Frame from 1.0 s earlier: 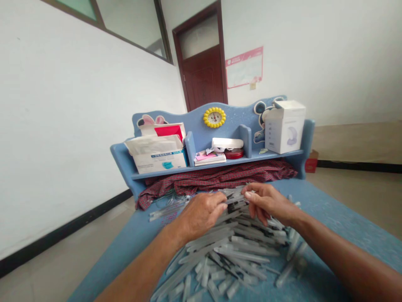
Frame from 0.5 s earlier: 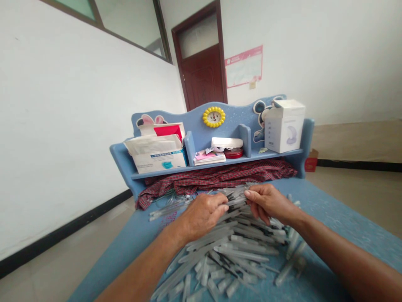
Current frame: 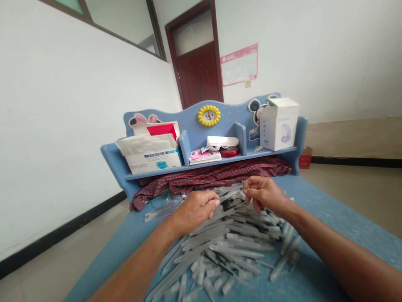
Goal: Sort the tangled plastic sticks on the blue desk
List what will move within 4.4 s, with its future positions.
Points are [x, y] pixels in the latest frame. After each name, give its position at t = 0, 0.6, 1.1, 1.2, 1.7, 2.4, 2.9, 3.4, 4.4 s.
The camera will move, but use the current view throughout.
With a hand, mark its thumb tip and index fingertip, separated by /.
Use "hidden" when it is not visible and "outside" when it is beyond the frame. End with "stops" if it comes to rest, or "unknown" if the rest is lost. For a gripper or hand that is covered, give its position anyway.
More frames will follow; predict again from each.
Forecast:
translucent gray plastic stick: [226, 196] [227, 198] [231, 202] [232, 202] [197, 179] [229, 169] hidden hidden hidden
left hand: [219, 202]/[218, 212] [219, 205]/[219, 214] [224, 207]/[224, 217] [224, 207]/[224, 216] [193, 188]/[191, 190] [231, 166]/[232, 162] [185, 130]/[189, 139] [217, 209]/[215, 211] [172, 211]/[171, 211]
right hand: [242, 192]/[245, 192] [244, 194]/[245, 197] [237, 196]/[248, 205] [238, 194]/[246, 201] [244, 188]/[247, 193] [233, 194]/[239, 212] [224, 221]/[240, 243] [249, 190]/[258, 197] [252, 184]/[259, 195]

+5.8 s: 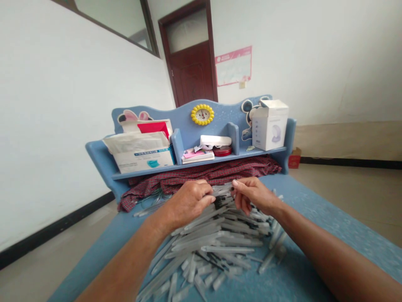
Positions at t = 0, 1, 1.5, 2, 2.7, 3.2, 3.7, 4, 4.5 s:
translucent gray plastic stick: [221, 192] [222, 193] [220, 193] [219, 194] [221, 197] [221, 195] [191, 190] [209, 182] [218, 171]
left hand: [215, 198]/[212, 204] [215, 199]/[213, 206] [213, 198]/[211, 208] [212, 199]/[208, 208] [214, 202]/[212, 209] [214, 201]/[211, 209] [188, 194]/[182, 201] [208, 190]/[206, 194] [224, 176]/[223, 173]
right hand: [232, 184]/[234, 197] [230, 186]/[233, 196] [235, 190]/[237, 189] [237, 196]/[238, 199] [229, 191]/[237, 201] [231, 190]/[238, 197] [239, 182]/[244, 189] [234, 187]/[241, 196] [221, 197]/[226, 214]

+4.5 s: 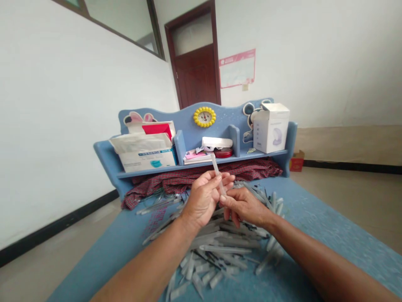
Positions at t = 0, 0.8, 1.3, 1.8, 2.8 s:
left hand: [223, 177]/[223, 175] [164, 132]/[166, 140] [206, 212]/[205, 213] [154, 202]/[155, 207] [173, 212]/[173, 214]
right hand: [220, 198]/[225, 214] [223, 207]/[234, 220] [241, 190]/[246, 198] [240, 189]/[245, 197] unknown

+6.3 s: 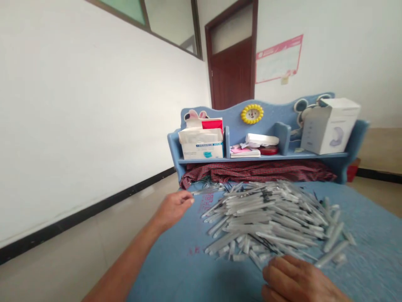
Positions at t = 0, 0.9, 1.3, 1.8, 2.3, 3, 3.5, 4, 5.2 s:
translucent gray plastic stick: [201, 192] [239, 188] [270, 196] [271, 199] [271, 198] [271, 197] [273, 200] [272, 197] [237, 181]
left hand: [191, 200]/[192, 202] [232, 187]/[233, 187] [262, 202]/[265, 201] [264, 206]/[265, 206] [263, 204]/[263, 205] [263, 204]/[263, 205] [265, 206]/[266, 208] [264, 204]/[265, 205] [233, 183]/[232, 182]

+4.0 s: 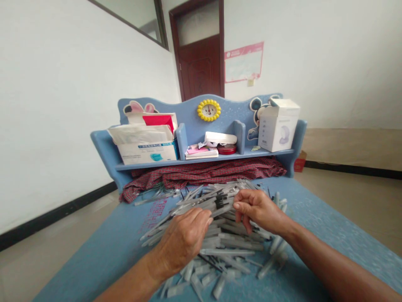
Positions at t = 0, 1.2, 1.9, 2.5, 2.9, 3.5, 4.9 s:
translucent gray plastic stick: [220, 211] [188, 193] [190, 185] [211, 196] [229, 177] [207, 133] hidden
left hand: [210, 222]/[212, 223] [180, 198]/[182, 196] [190, 196]/[190, 194] [212, 192]/[211, 190] [231, 166]/[232, 168] [211, 132]/[212, 136] unknown
right hand: [232, 206]/[238, 211] [245, 187]/[248, 190] [259, 192]/[259, 195] [230, 208]/[235, 218] [230, 200]/[235, 218] [235, 187]/[244, 205] [241, 189]/[247, 198]

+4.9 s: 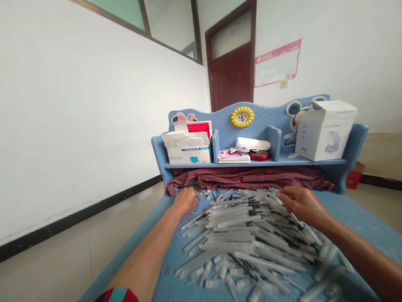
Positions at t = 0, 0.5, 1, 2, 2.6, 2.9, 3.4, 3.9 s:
translucent gray plastic stick: hidden [201, 186] [262, 212] [257, 206] stops
right hand: [277, 194]/[283, 206] [275, 194]/[282, 206] [265, 204]/[279, 221] [267, 199]/[273, 212] [268, 201]/[267, 202] [268, 202]/[267, 202] [271, 204]/[271, 199] [270, 202]/[271, 197]

